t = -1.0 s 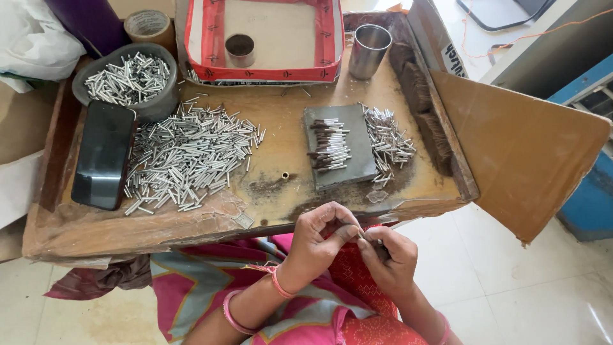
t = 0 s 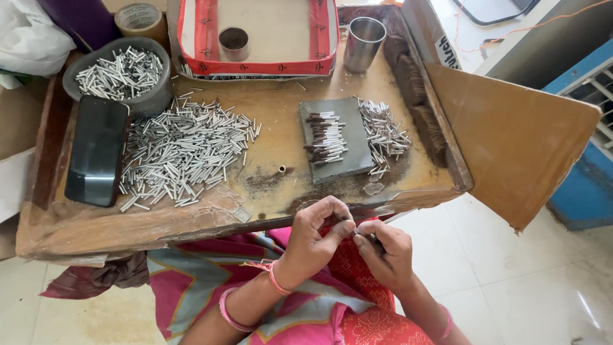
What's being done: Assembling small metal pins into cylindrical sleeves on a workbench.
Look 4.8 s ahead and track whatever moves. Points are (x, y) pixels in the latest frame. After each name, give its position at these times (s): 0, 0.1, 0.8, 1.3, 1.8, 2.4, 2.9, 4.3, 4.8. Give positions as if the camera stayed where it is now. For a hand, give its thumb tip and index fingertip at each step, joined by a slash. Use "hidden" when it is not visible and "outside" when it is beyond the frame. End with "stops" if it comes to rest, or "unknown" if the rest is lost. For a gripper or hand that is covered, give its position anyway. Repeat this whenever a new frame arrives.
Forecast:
small dark brown bundle of bristles: (377, 246) (378, 247) (398, 190) hidden hidden (392, 223) (388, 227) (394, 188) (387, 209)
small silver metal sleeve: (355, 231) (356, 231) (340, 158) hidden hidden hidden hidden hidden hidden
small silver metal sleeve: hidden hidden (384, 179) (369, 167) (373, 186) (373, 204) (373, 210) hidden hidden
small silver metal sleeve: hidden hidden hidden hidden hidden hidden hidden (377, 174) (370, 185)
left hand: (351, 226)/(347, 223) (354, 228)/(350, 221) (342, 163)/(345, 153) (364, 163)/(364, 162) (367, 183)/(368, 181) (367, 204)/(366, 202) (368, 211)/(366, 205) (368, 166)/(366, 167) (363, 178)/(361, 177)
right hand: (360, 237)/(362, 233) (359, 235)/(360, 232) (386, 182)/(389, 175) (385, 184)/(376, 163) (379, 195)/(379, 169) (374, 212)/(379, 211) (371, 218)/(372, 213) (378, 179)/(375, 168) (376, 196)/(373, 166)

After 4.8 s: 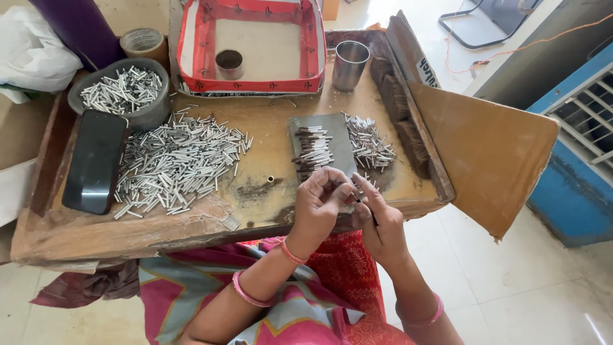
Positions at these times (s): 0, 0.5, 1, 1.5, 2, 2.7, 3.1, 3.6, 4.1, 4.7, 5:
small dark brown bundle of bristles: (372, 216) (369, 247) (375, 255) (374, 264) (376, 260) (396, 249) (418, 216) (388, 195) (386, 196) (374, 199) (367, 201)
small silver metal sleeve: (355, 193) (336, 214) (353, 237) (352, 235) (354, 244) (354, 239) (322, 179) (309, 155) hidden hidden hidden
left hand: (348, 187)/(347, 185) (332, 212)/(331, 210) (346, 230)/(346, 231) (350, 233)/(349, 232) (352, 235)/(347, 233) (349, 242)/(346, 235) (316, 183)/(316, 180) (312, 160)/(310, 153) (352, 206)/(358, 198) (351, 176)/(358, 169) (349, 183)/(350, 182)
right hand: (361, 203)/(358, 175) (354, 238)/(348, 221) (357, 242)/(362, 243) (356, 250)/(360, 247) (360, 245)/(359, 242) (384, 242)/(374, 245) (402, 200)/(405, 189) (378, 195)/(379, 184) (374, 199)/(381, 190) (377, 192)/(368, 173) (367, 203)/(360, 180)

